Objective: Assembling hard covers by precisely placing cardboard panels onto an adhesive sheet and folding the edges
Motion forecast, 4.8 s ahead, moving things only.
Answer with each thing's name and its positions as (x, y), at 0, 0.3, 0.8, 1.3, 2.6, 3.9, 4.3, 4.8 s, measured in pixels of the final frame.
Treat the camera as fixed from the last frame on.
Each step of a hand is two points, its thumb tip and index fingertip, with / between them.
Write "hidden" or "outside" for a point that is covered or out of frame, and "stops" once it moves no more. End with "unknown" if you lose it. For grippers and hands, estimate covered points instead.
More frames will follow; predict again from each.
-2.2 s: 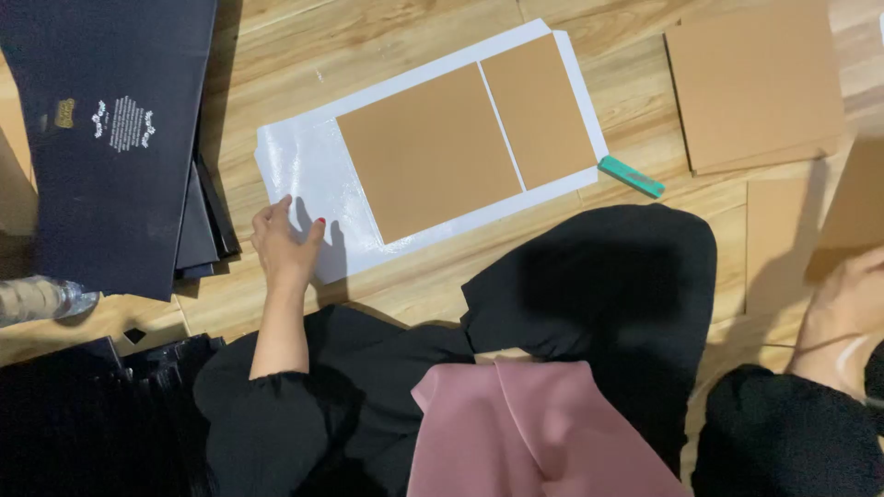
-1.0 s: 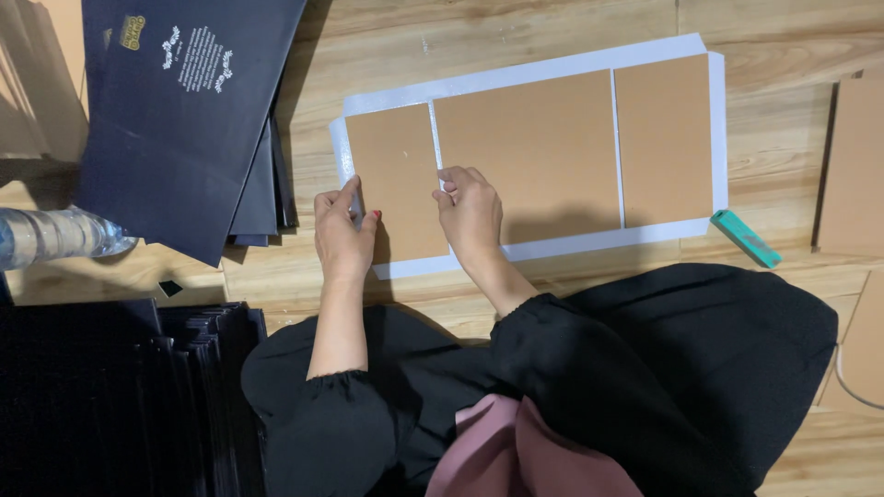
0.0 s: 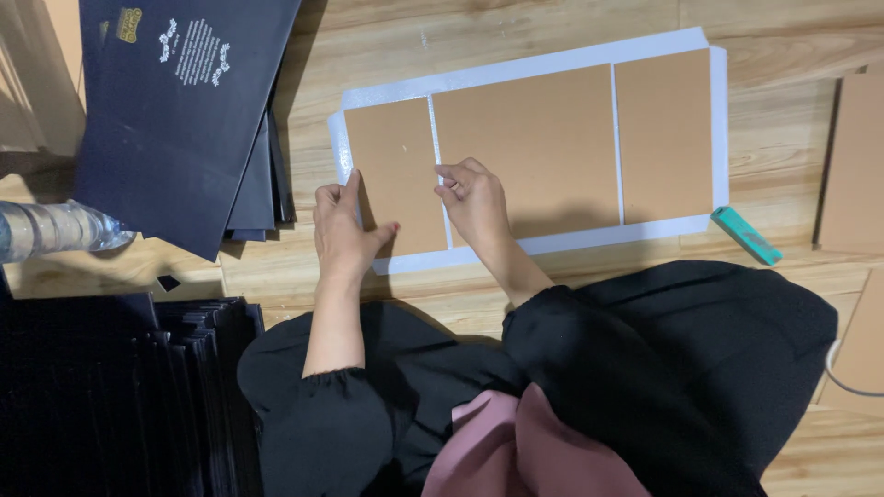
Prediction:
left hand: (393, 230)/(353, 172) (414, 262)/(355, 171) (413, 262)/(354, 172) (413, 264)/(354, 172) (413, 263)/(356, 174) (414, 262)/(355, 174) (413, 262)/(366, 179) (452, 226)/(439, 170)
right hand: (438, 188)/(436, 171) (442, 186)/(437, 170) (441, 183)/(436, 169) (440, 184)/(436, 171) (442, 186)/(437, 176) (447, 186)/(441, 170) (575, 161)/(602, 132) (589, 171)/(613, 138)

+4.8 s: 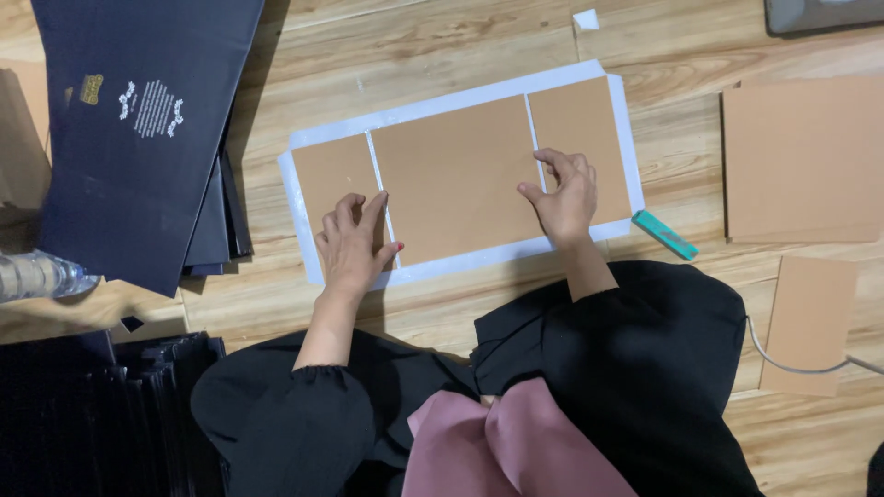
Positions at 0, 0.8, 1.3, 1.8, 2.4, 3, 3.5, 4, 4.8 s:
white adhesive cover sheet with cardboard panels: (461, 177) (461, 177) (465, 178) (446, 110) (428, 147) (430, 144) (423, 147) stops
small brown cardboard panel: (343, 206) (343, 206) (346, 202) (367, 15) (381, 37) (380, 36) (372, 35) stops
left hand: (398, 245)/(381, 196) (401, 249)/(384, 197) (478, 247)/(436, 178) (417, 166)/(436, 90) (476, 134)/(514, 105) (494, 121)/(518, 119) (483, 133)/(516, 121) (445, 134)/(484, 98) (474, 214)/(502, 118)
right hand: (520, 188)/(537, 156) (524, 189)/(537, 157) (565, 105)/(608, 41) (568, 168)/(598, 143) (527, 234)/(560, 206) (547, 249)/(569, 236) (532, 241)/(549, 189) (535, 235)/(526, 172) (510, 182)/(522, 122)

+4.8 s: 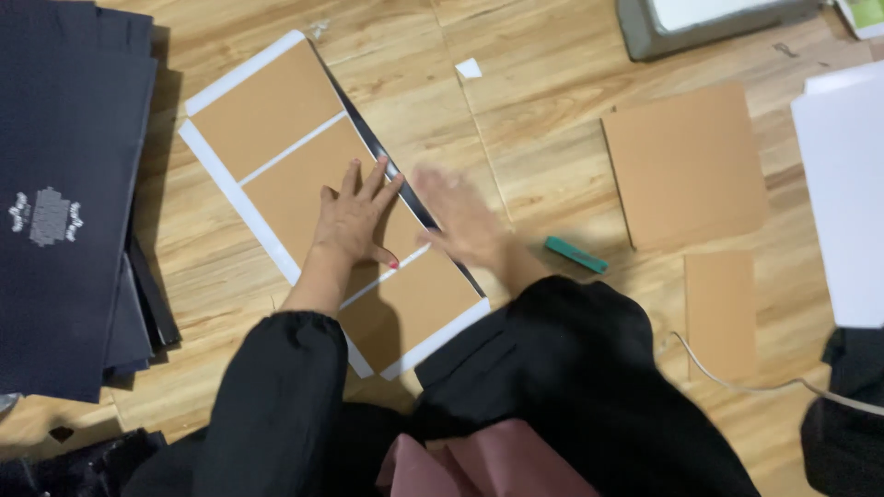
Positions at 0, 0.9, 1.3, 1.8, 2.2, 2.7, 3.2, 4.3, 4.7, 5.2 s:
green folding tool: (575, 254) (575, 254) (575, 254) (484, 230) (462, 297) (428, 246) (377, 118) (316, 85) (308, 59) (341, 125)
left hand: (392, 270)/(401, 177) (394, 197)/(393, 161) (426, 220)/(391, 164) (420, 225)/(393, 166) (397, 204)/(394, 165) (377, 191)/(387, 163) (375, 189)/(383, 167) (364, 194)/(378, 168) (370, 197)/(381, 170) (375, 190)/(381, 174)
right hand: (415, 238)/(417, 180) (398, 269)/(399, 194) (421, 337)/(414, 273) (478, 243)/(475, 224) (471, 303)/(459, 288) (433, 248)/(433, 234) (379, 133)/(383, 115) (326, 99)/(323, 79) (313, 82)/(313, 69) (349, 131)/(348, 113)

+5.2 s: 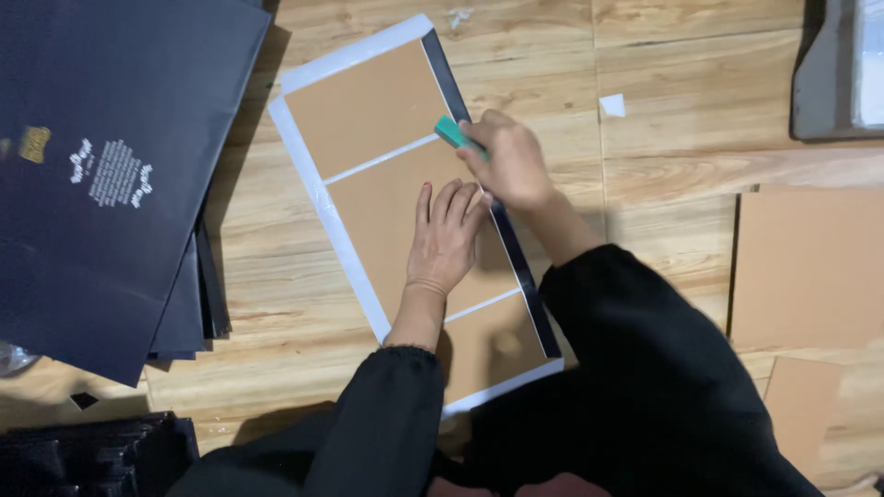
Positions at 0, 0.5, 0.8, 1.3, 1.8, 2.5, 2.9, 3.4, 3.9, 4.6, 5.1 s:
white adhesive cover sheet with cardboard panels: (421, 229) (421, 229) (421, 229) (421, 229) (421, 229) (421, 229) (421, 229) (421, 229) (421, 229) (425, 250) (451, 185)
small brown cardboard panel: (367, 110) (367, 110) (367, 110) (367, 110) (367, 110) (367, 110) (367, 110) (367, 110) (367, 110) (386, 126) (452, 356)
green folding tool: (457, 137) (480, 172) (497, 181) (511, 277) (542, 356) (441, 45) (460, 128) (518, 255) (534, 338) (667, 289) (664, 295)
left hand: (479, 220)/(489, 202) (483, 220)/(485, 207) (465, 219)/(482, 184) (473, 217)/(491, 189) (479, 241)/(491, 188) (484, 261)/(487, 217) (485, 259)/(464, 204) (471, 258)/(467, 211) (481, 257)/(478, 205) (474, 313)/(529, 267) (429, 116)/(381, 94)
right hand: (463, 144)/(467, 124) (478, 177)/(483, 159) (494, 191)/(500, 176) (514, 285)/(523, 275) (554, 359)/(550, 348) (447, 60)/(453, 51) (466, 136)/(469, 112) (512, 264)/(524, 247) (547, 353)/(545, 342) (660, 289)/(710, 276) (659, 335)/(590, 308)

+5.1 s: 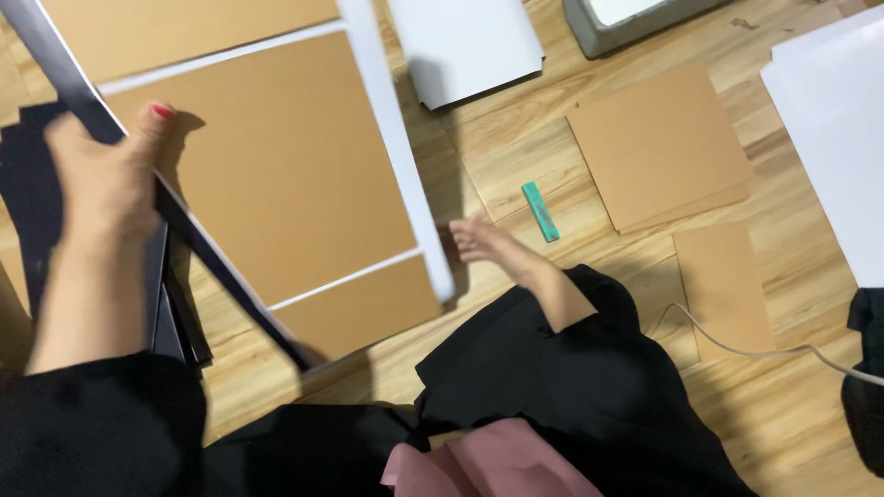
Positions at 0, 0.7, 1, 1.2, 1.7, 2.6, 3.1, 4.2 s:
white adhesive cover sheet with cardboard panels: (283, 166) (341, 222) (318, 200) (317, 202) (324, 213) (320, 226) stops
small brown cardboard panel: (359, 306) (401, 297) (382, 278) (384, 280) (383, 290) (381, 310) stops
green folding tool: (540, 211) (540, 211) (540, 211) (540, 211) (540, 211) (540, 211) (536, 203) (366, 173)
left hand: (179, 103)/(157, 104) (362, 239)/(405, 179) (343, 222)/(376, 165) (340, 220)/(375, 162) (370, 247)/(410, 188) (358, 232)/(382, 196) (362, 292)/(393, 217) (365, 302)/(377, 231)
right hand: (476, 219)/(443, 228) (440, 285)/(460, 257) (425, 274)/(431, 239) (435, 273)/(446, 247) (427, 278)/(431, 235) (438, 284)/(411, 237) (528, 214)/(541, 200) (373, 192)/(375, 176)

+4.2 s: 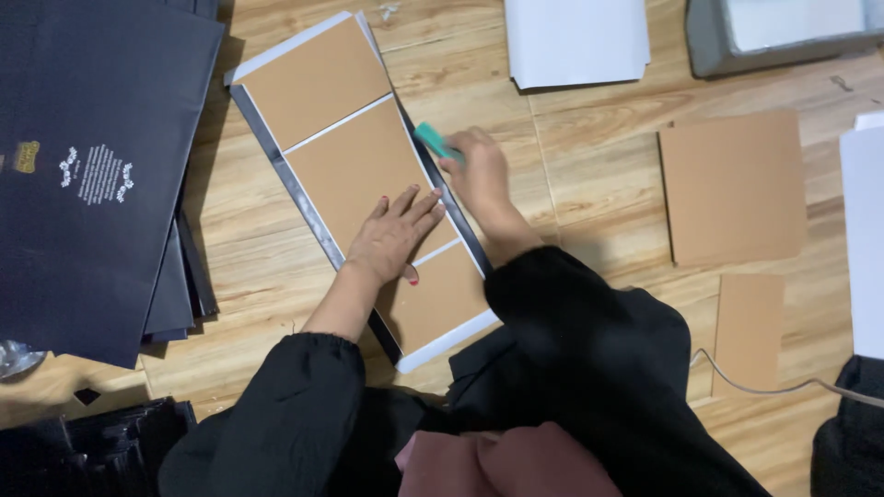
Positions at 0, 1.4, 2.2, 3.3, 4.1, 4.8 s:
white adhesive cover sheet with cardboard panels: (370, 193) (370, 193) (370, 193) (370, 193) (369, 204) (420, 164)
small brown cardboard panel: (431, 297) (431, 297) (431, 297) (431, 297) (418, 312) (320, 310)
green folding tool: (438, 144) (413, 81) (375, 87) (428, 215) (602, 300) (599, 284)
left hand: (410, 287)/(439, 212) (392, 247)/(416, 145) (394, 247)/(414, 144) (396, 249)/(391, 138) (344, 235)/(294, 246) (350, 160)/(339, 112)
right hand: (441, 168)/(448, 150) (421, 107)/(425, 90) (385, 91)/(392, 83) (445, 218)/(455, 221) (540, 279)/(560, 240) (570, 211)/(584, 188)

